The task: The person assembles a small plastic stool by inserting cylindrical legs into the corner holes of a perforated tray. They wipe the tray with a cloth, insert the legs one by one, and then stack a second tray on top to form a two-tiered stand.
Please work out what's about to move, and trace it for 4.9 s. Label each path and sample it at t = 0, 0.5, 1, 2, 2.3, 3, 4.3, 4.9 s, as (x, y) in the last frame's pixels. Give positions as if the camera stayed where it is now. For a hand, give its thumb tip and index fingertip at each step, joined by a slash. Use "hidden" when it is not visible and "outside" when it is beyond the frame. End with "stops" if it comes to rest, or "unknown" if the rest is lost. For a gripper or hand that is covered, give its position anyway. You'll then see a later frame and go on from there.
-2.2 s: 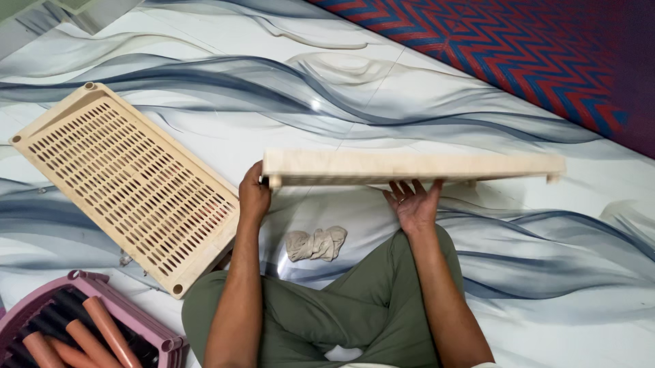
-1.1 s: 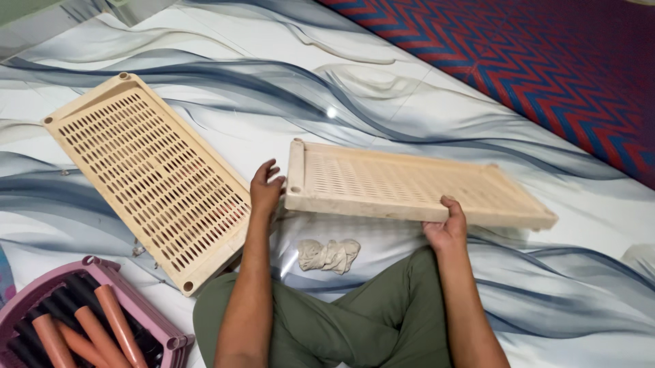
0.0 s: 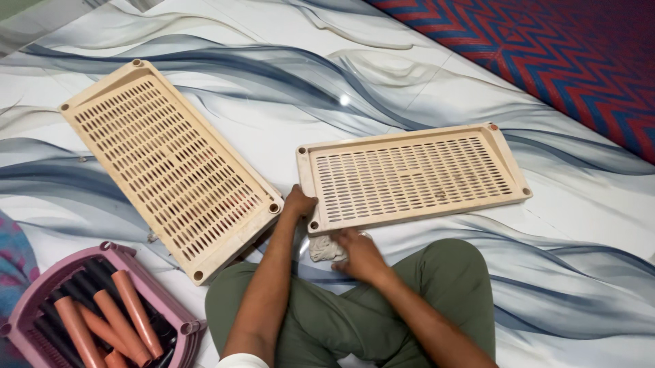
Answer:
beige perforated plastic tray: (409, 176) (408, 171) (405, 166) (410, 148) (406, 137) (399, 137) (396, 145) (400, 152)
off-white wiping cloth: (326, 247) (324, 266) (333, 255) (319, 168) (282, 97) (300, 128) (385, 102) (318, 143)
left hand: (317, 199)/(298, 188) (317, 198)/(294, 189) (316, 194)/(296, 190) (279, 161)/(306, 155) (290, 150)/(314, 152) (269, 155)/(298, 140) (294, 146)/(301, 140) (290, 152)/(299, 151)
right hand: (337, 262)/(337, 239) (335, 270)/(327, 256) (342, 262)/(333, 244) (306, 183)/(296, 167) (291, 96)/(287, 95) (296, 140)/(292, 135) (384, 112)/(393, 99) (322, 159)/(314, 145)

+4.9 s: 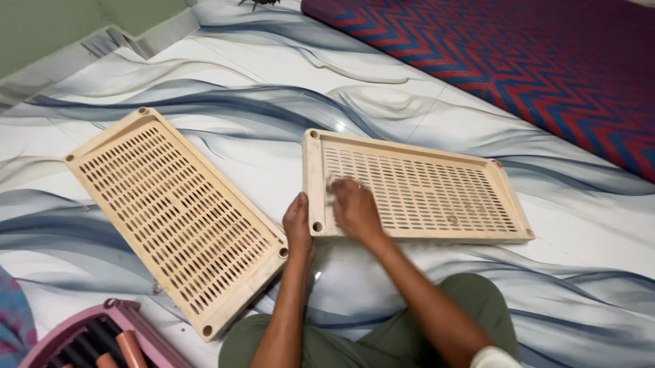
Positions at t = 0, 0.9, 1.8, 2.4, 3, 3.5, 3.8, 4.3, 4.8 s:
beige perforated plastic tray: (414, 190) (415, 197) (398, 212) (357, 194) (349, 212) (391, 233) (405, 253) (390, 238) (423, 242)
off-white wiping cloth: (334, 189) (430, 203) (504, 224) (494, 228) (502, 239) (518, 249) (473, 248) (471, 235) (521, 267)
left hand: (304, 196)/(312, 193) (292, 206)/(312, 190) (313, 196)/(333, 195) (414, 204)/(432, 204) (353, 205)/(379, 198) (354, 243)/(343, 233) (422, 301)/(418, 255) (372, 277)/(364, 248) (369, 282)/(363, 250)
right hand: (337, 203)/(329, 189) (415, 230)/(407, 204) (483, 246)/(469, 227) (462, 250)/(460, 229) (475, 255)/(501, 241) (493, 260)/(526, 246) (466, 258)/(478, 239) (449, 245)/(470, 218) (494, 272)/(533, 259)

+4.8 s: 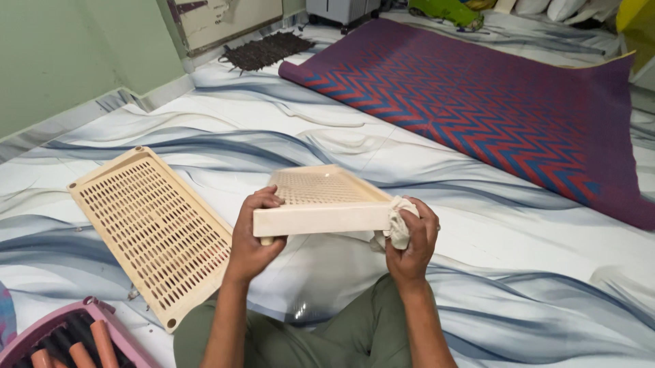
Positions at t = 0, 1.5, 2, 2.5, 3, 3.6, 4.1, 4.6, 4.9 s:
beige perforated plastic tray: (322, 202) (284, 219) (311, 214) (278, 225) (259, 227) (264, 207) (204, 199) (162, 218) (165, 221)
off-white wiping cloth: (398, 222) (335, 201) (337, 220) (350, 219) (419, 221) (387, 251) (310, 265) (217, 298) (283, 260)
left hand: (285, 235)/(275, 205) (210, 275)/(205, 252) (225, 257)/(202, 215) (277, 233)/(279, 215) (238, 245)/(243, 227) (161, 249)/(167, 237) (104, 231)/(68, 227) (143, 278)/(131, 265) (142, 274)/(122, 270)
right hand: (384, 230)/(400, 212) (345, 213)/(333, 189) (337, 224)/(339, 204) (353, 226)/(347, 204) (425, 211)/(428, 201) (381, 209)/(375, 207) (314, 233)/(300, 232) (213, 295)/(206, 293) (280, 265)/(280, 257)

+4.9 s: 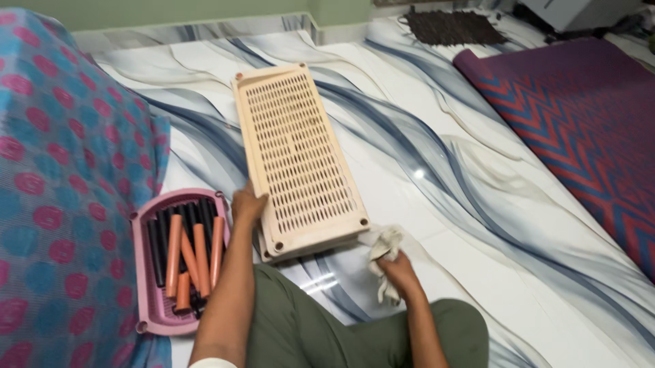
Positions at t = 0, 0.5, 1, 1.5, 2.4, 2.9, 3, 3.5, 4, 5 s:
beige perforated plastic tray: (295, 153) (301, 153) (303, 142) (303, 142) (303, 142) (303, 142) (303, 142) (303, 142) (305, 138) (438, 172)
off-white wiping cloth: (385, 258) (384, 266) (360, 272) (345, 303) (309, 273) (306, 285) stops
left hand: (266, 195)/(254, 182) (365, 240)/(352, 217) (272, 306)/(261, 286) (287, 173)/(279, 157) (287, 173)/(288, 166) (339, 209)/(320, 189) (301, 202)/(307, 190) (255, 171)/(260, 165) (284, 201)/(268, 198) (402, 241)/(399, 220)
right hand: (378, 259)/(379, 250) (388, 262)/(396, 245) (363, 258)/(368, 249) (360, 300)/(355, 290) (311, 276)/(305, 258) (393, 197)/(390, 154) (381, 203)/(382, 165) (372, 227)/(375, 224) (362, 209)/(369, 202) (450, 244)/(462, 226)

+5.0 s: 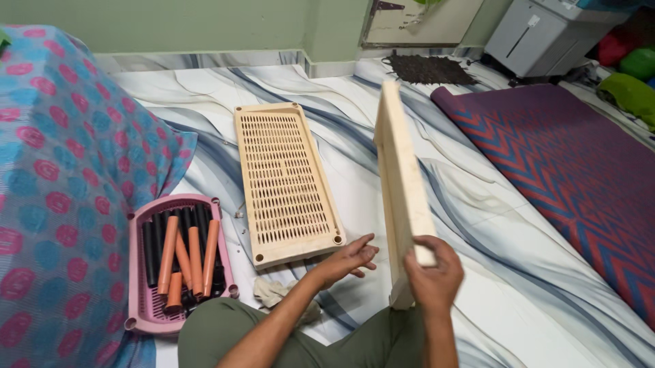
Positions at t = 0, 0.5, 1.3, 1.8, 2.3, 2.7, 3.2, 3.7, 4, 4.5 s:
beige perforated plastic tray: (401, 189) (349, 204) (371, 207) (385, 208) stops
orange plastic tube leg: (210, 258) (210, 258) (210, 258) (210, 258) (210, 258) (210, 258) (210, 258) (215, 245) (223, 233) (270, 192)
left hand: (370, 251)/(370, 235) (332, 238)/(342, 236) (317, 236)/(320, 236) (341, 253)/(336, 240) (342, 280)/(346, 253) (336, 287)/(339, 268) (118, 210)/(114, 205) (72, 211)/(81, 202) (151, 185)/(155, 176) (271, 187)/(272, 181)
right hand: (409, 250)/(419, 235) (324, 271)/(344, 224) (412, 265)/(406, 262) (418, 260)/(423, 263) (423, 274)/(426, 270) (425, 259)/(426, 258) (262, 265)/(265, 243) (204, 225)/(227, 204) (221, 208)/(230, 190) (274, 278)/(275, 261)

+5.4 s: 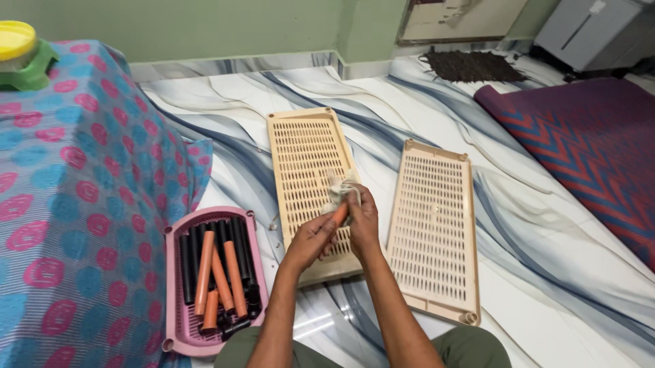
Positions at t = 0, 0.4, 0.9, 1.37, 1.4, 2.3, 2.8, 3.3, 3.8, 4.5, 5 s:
off-white wiping cloth: (344, 191) (350, 209) (314, 217) (325, 253) (327, 256) (354, 299) (374, 332) stops
orange plastic tube leg: (340, 214) (332, 202) (279, 199) (297, 205) (296, 204) (424, 265) (438, 278) (434, 272) (433, 274) stops
left hand: (333, 219)/(341, 214) (328, 215)/(329, 202) (291, 199)/(289, 197) (295, 200)/(288, 194) (295, 200)/(288, 194) (427, 258)/(424, 241) (405, 279)/(401, 271) (387, 302)/(390, 278) (389, 295)/(396, 273) (388, 301)/(395, 282) (407, 296)/(411, 284)
right hand: (351, 191)/(344, 183) (367, 176)/(352, 181) (312, 232)/(312, 210) (329, 225)/(321, 233) (331, 230)/(321, 238) (438, 286)/(434, 271) (455, 281)/(453, 274) (440, 280)/(446, 266) (438, 279)/(443, 264) (418, 279)/(420, 263) (418, 284)/(420, 263)

